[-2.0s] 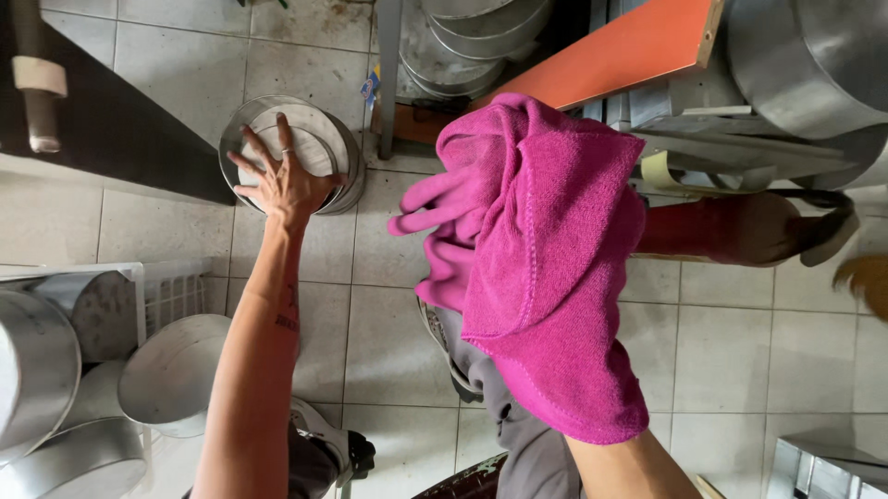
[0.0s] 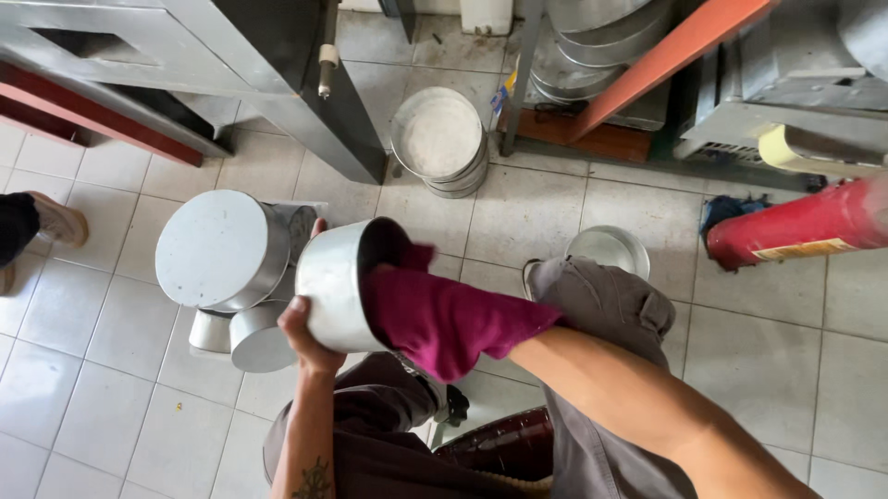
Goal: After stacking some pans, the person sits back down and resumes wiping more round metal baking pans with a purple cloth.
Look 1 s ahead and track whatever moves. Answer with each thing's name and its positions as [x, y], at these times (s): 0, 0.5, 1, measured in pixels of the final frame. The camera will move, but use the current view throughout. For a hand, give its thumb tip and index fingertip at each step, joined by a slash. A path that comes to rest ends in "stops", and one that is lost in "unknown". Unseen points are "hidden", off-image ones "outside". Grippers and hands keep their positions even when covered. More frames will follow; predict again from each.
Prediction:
purple cloth: [441, 316] [428, 297] [433, 279]
deep round metal baking pan: [350, 284] [340, 265] [302, 261]
left hand: [301, 308]/[315, 234] [292, 287]/[311, 217] [277, 303]/[241, 230]
right hand: [375, 284]/[365, 284] [366, 265]/[381, 265] [407, 322]/[375, 293]

